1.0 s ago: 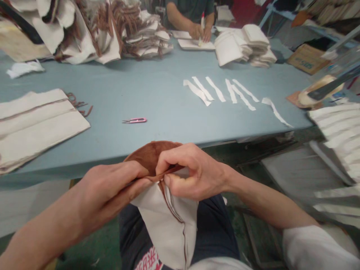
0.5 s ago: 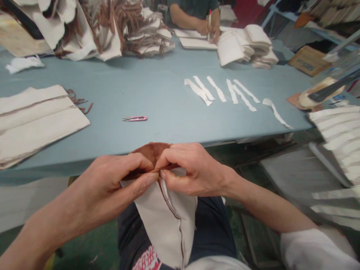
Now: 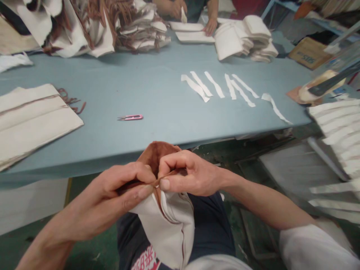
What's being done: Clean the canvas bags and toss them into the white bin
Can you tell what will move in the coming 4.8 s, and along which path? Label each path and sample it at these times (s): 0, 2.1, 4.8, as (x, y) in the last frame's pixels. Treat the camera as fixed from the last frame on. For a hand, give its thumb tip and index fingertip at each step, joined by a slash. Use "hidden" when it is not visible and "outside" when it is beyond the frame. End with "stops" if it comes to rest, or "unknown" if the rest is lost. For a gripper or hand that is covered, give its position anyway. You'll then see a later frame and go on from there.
cream canvas bag with brown lining: (33, 121) (33, 121) (148, 162)

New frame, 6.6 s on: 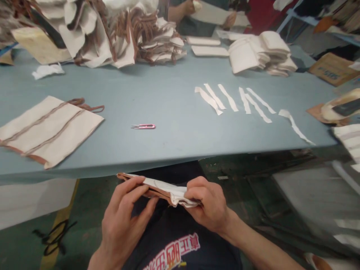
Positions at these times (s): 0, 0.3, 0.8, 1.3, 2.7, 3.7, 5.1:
cream canvas bag with brown lining: (162, 191) (160, 188) (154, 196) (158, 218) (164, 214) (167, 211) (166, 211)
left hand: (148, 193)/(149, 188) (150, 194)/(152, 192) (146, 206)/(151, 209) (142, 203)/(153, 208) (152, 201)/(157, 210) (157, 194)/(158, 213) (155, 200)/(158, 208)
right hand: (182, 197)/(183, 199) (175, 198)/(177, 200) (151, 217)/(157, 196) (138, 211)/(137, 189) (154, 228)/(159, 196) (160, 207)/(168, 199) (164, 195)/(162, 197)

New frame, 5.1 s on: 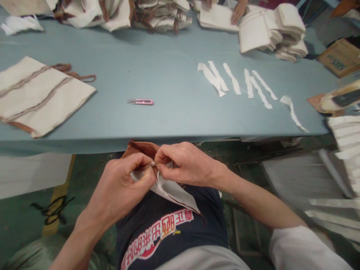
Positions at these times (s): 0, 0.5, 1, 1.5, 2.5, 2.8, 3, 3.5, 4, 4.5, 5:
cream canvas bag with brown lining: (162, 180) (160, 180) (158, 182) (155, 180) (158, 176) (160, 176) (160, 177) (158, 180) (158, 180) (163, 177) (163, 177)
left hand: (150, 169)/(154, 177) (145, 166)/(145, 170) (140, 168)/(144, 170) (135, 167)/(137, 174) (137, 166)/(142, 174) (142, 167)/(146, 174) (142, 171)/(140, 169) (144, 168)/(142, 174) (147, 165)/(145, 172) (151, 170)/(154, 175) (151, 163)/(150, 171)
right hand: (160, 166)/(158, 168) (157, 164)/(156, 167) (153, 165)/(152, 168) (144, 162)/(141, 158) (153, 164)/(153, 167) (155, 165)/(156, 168) (153, 165)/(155, 168) (148, 163)/(149, 167) (151, 164)/(152, 166) (159, 165)/(159, 170) (158, 163)/(159, 164)

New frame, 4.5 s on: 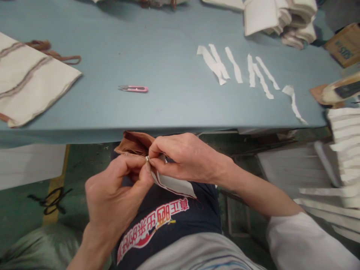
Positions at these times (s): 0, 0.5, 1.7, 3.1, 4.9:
left hand: (145, 163)/(148, 168) (144, 156)/(144, 163) (149, 161)/(151, 173) (153, 174)/(154, 183) (149, 164)/(138, 183)
right hand: (153, 158)/(153, 162) (152, 155)/(153, 156) (157, 162)/(159, 159) (158, 175)/(157, 167) (148, 161)/(143, 158)

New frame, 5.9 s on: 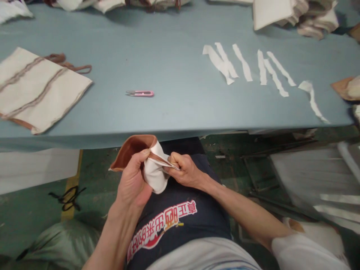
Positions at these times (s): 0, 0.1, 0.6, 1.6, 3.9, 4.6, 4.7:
cream canvas bag with brown lining: (147, 161) (150, 160) (154, 166) (144, 174) hidden hidden hidden
white fabric strip: (218, 63) (218, 63) (218, 63) (218, 63) (218, 63) (199, 68) (199, 72)
left hand: (154, 151)/(157, 157) (157, 151)/(158, 160) (143, 162)/(146, 179) (142, 161)/(145, 180) unknown
right hand: (162, 168)/(176, 169) (161, 169)/(175, 169) (159, 186)/(176, 173) (146, 187)/(163, 184) (219, 65)/(222, 60) (194, 56)/(194, 61) (194, 57)/(193, 66)

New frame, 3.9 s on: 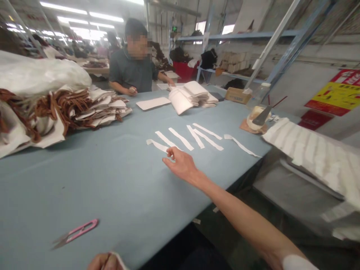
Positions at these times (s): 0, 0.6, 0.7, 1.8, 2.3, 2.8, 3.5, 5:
white fabric strip: (159, 146) (152, 159) (151, 167) (120, 269) outside outside outside outside
right hand: (165, 159)/(166, 152) (143, 157)/(146, 157) (142, 163)/(143, 168) (95, 211)/(86, 230) outside outside outside unknown

